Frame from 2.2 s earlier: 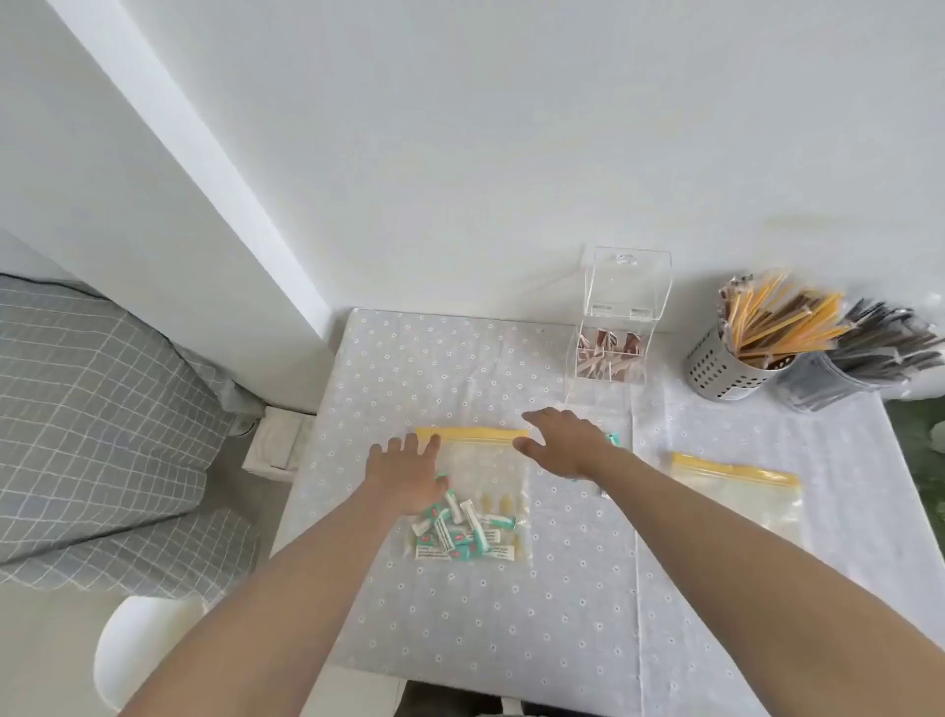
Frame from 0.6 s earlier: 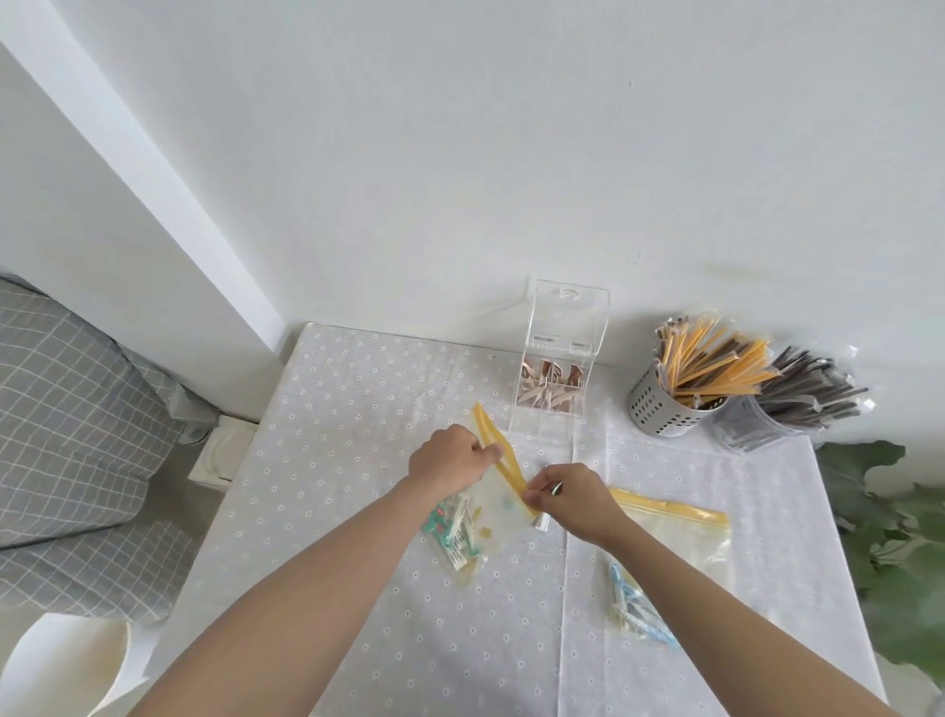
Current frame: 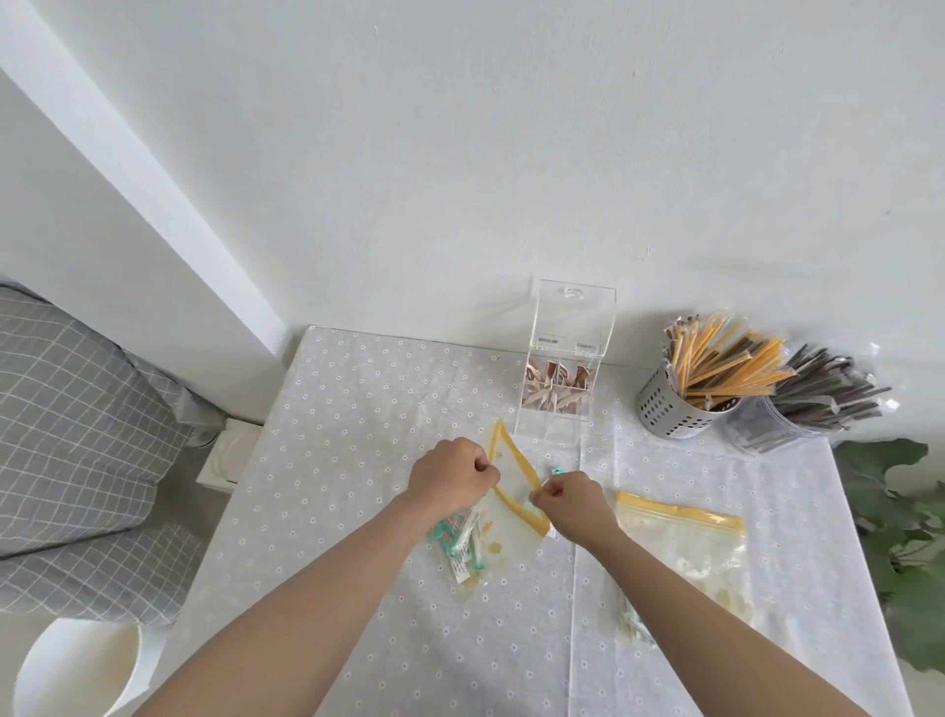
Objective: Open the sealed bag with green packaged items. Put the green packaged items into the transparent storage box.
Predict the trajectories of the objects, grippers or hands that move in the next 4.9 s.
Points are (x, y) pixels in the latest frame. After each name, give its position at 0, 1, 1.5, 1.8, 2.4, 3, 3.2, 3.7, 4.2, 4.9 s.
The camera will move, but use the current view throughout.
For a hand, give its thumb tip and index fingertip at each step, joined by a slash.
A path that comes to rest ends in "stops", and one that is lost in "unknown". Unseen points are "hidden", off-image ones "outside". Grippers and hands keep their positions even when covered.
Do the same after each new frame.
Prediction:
clear zip bag with yellow seal: (487, 510) (499, 511) (494, 511) (482, 493) (476, 488) (475, 486) (475, 483) (457, 472) stops
small bunch of green-and-white sachets: hidden hidden hidden hidden hidden (472, 482) (493, 472) (557, 434) (557, 402) (538, 413)
left hand: (488, 471)/(478, 486) (448, 484)/(446, 497) (439, 494)/(440, 497) (429, 473)/(430, 478) (422, 466)/(426, 466) (423, 464)/(426, 465) (420, 466)/(422, 466) (399, 458)/(402, 459) stops
right hand: (537, 498)/(552, 515) (539, 506)/(529, 508) (536, 508)/(535, 517) (533, 501)/(514, 488) (496, 481)/(490, 471) (477, 483)/(479, 476) (507, 478)/(499, 472) (561, 435)/(561, 425) (558, 400)/(556, 390) (533, 458)/(529, 455)

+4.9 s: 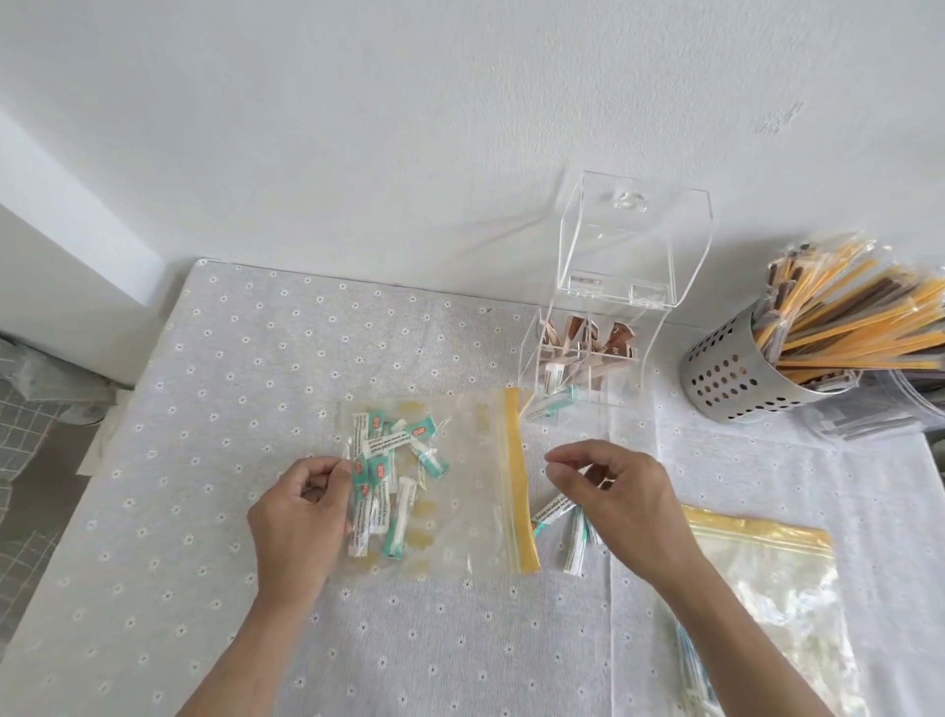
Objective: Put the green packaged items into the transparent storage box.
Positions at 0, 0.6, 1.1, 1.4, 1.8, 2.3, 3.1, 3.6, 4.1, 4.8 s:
green-and-white sachet: hidden hidden hidden (389, 434) (421, 448) hidden hidden (480, 464) (552, 445) (566, 380)
right hand: (555, 467)/(549, 462) (476, 473)/(458, 469) (430, 469)/(424, 448) (419, 463)/(396, 421) (435, 457)/(429, 438) (477, 467)/(471, 471) (511, 487)/(494, 471) (525, 483)/(510, 467) (570, 450)/(574, 446) (585, 383)/(585, 365)

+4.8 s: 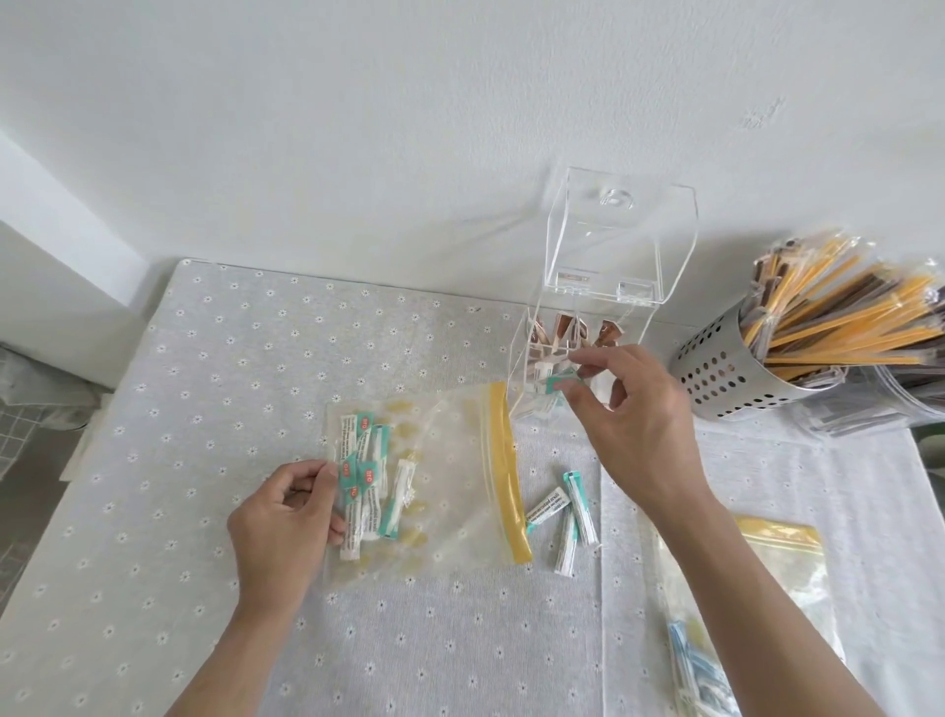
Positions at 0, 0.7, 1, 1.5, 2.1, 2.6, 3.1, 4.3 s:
small bunch of green-and-white sachets: hidden hidden hidden (389, 495) (397, 497) (410, 496) (461, 466) (551, 368)
right hand: (573, 381)/(573, 363) (513, 477)/(492, 467) (446, 482)/(438, 474) (409, 482)/(374, 445) (412, 486)/(390, 443) (419, 481)/(409, 471) (490, 468)/(494, 473) (574, 390)/(575, 373)

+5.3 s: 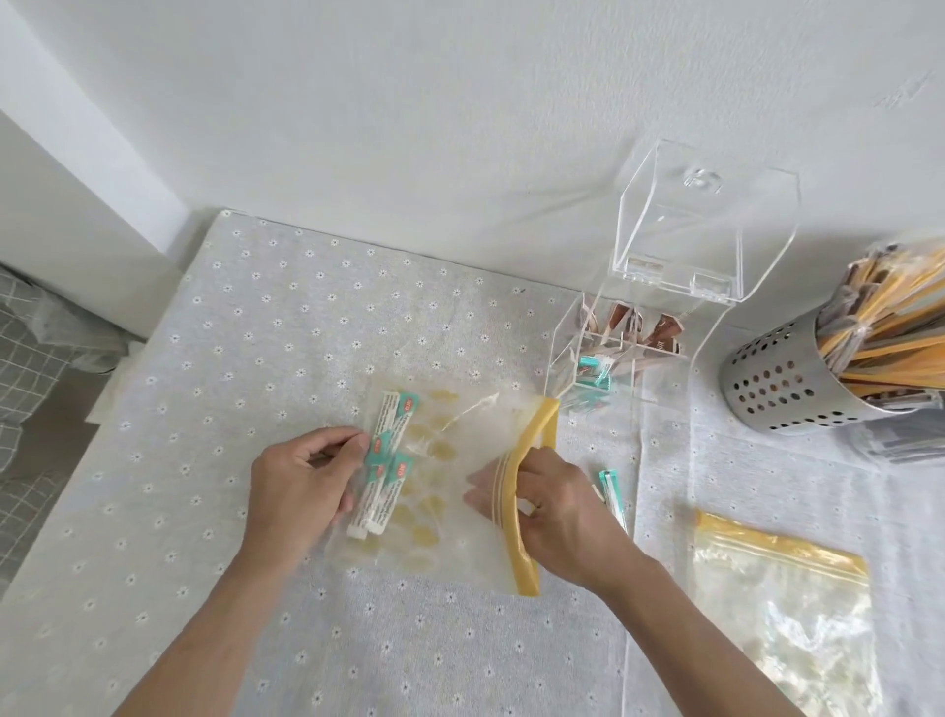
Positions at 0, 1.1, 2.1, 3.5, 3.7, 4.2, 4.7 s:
small bunch of green-and-white sachets: (387, 492) (390, 481) (626, 433) (596, 362) stops
right hand: (475, 493)/(475, 481) (414, 470)/(418, 459) (627, 451)/(636, 439) (647, 387)/(641, 355) (622, 426)/(625, 410) (551, 470)/(548, 460) (464, 487)/(459, 466)

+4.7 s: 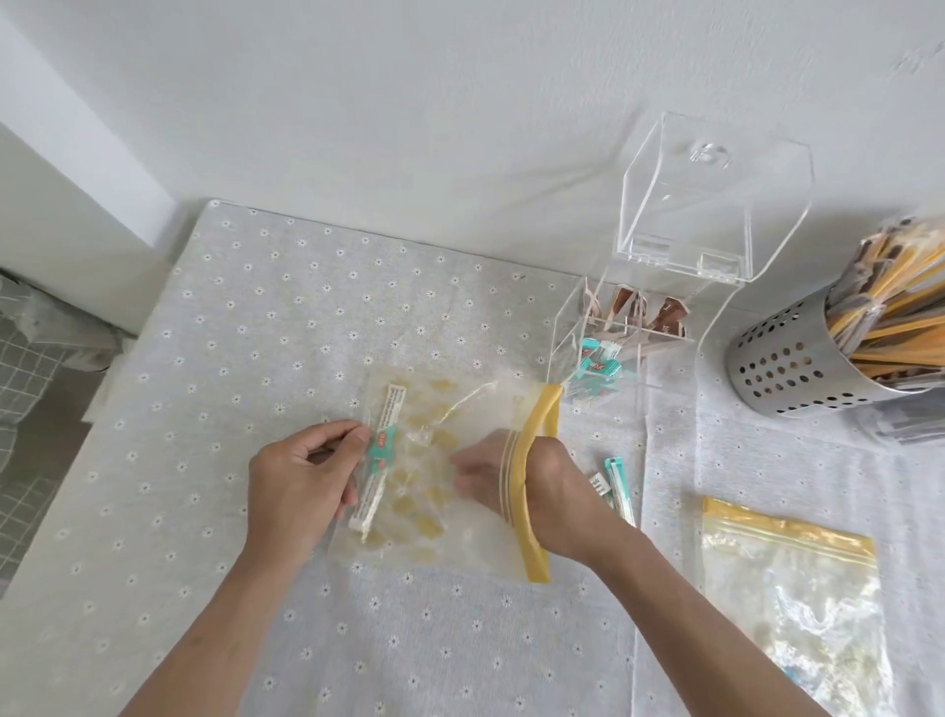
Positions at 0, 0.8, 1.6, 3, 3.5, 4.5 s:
clear zip bag with yellow seal: (447, 473) (439, 472) (443, 480) (450, 464) (451, 462) (460, 459)
pair of green-and-white sachets: (378, 458) (385, 466) (397, 481) (686, 401) (616, 347) (609, 358)
left hand: (360, 431)/(368, 431) (361, 429)/(365, 429) (362, 428)/(366, 432) (357, 428)/(364, 436) (359, 428)/(365, 439) (400, 431)/(393, 391)
right hand: (468, 479)/(462, 457) (412, 491)/(398, 455) (414, 460)/(421, 473) (697, 408)/(692, 403) (615, 344)/(621, 340) (664, 353)/(640, 339)

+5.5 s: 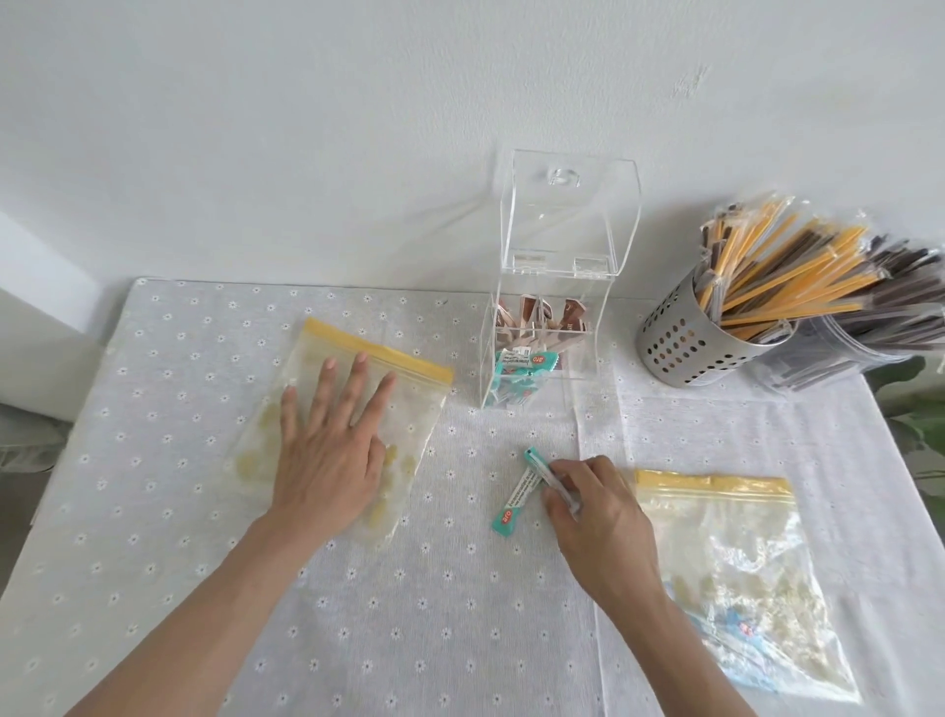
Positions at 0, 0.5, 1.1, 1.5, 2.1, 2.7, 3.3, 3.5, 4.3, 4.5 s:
clear zip bag with yellow seal: (343, 429) (340, 396) (350, 381) stops
pair of green-and-white sachets: (552, 482) (546, 454) (557, 481) (554, 480) (575, 444) (533, 345) (516, 349) (517, 351) (520, 359) (520, 359)
left hand: (371, 434)/(382, 379) (389, 377)/(354, 342) (389, 381)/(361, 341) (385, 419)/(352, 371) (393, 453)/(357, 390) stops
right hand: (549, 492)/(551, 469) (555, 485)/(563, 469) (572, 514)/(583, 497) (565, 507)/(575, 499) (607, 457)/(598, 448) (574, 335)/(561, 345) (541, 356)/(526, 355) (537, 356)/(512, 356) (520, 475)/(532, 449) (519, 481)/(530, 472)

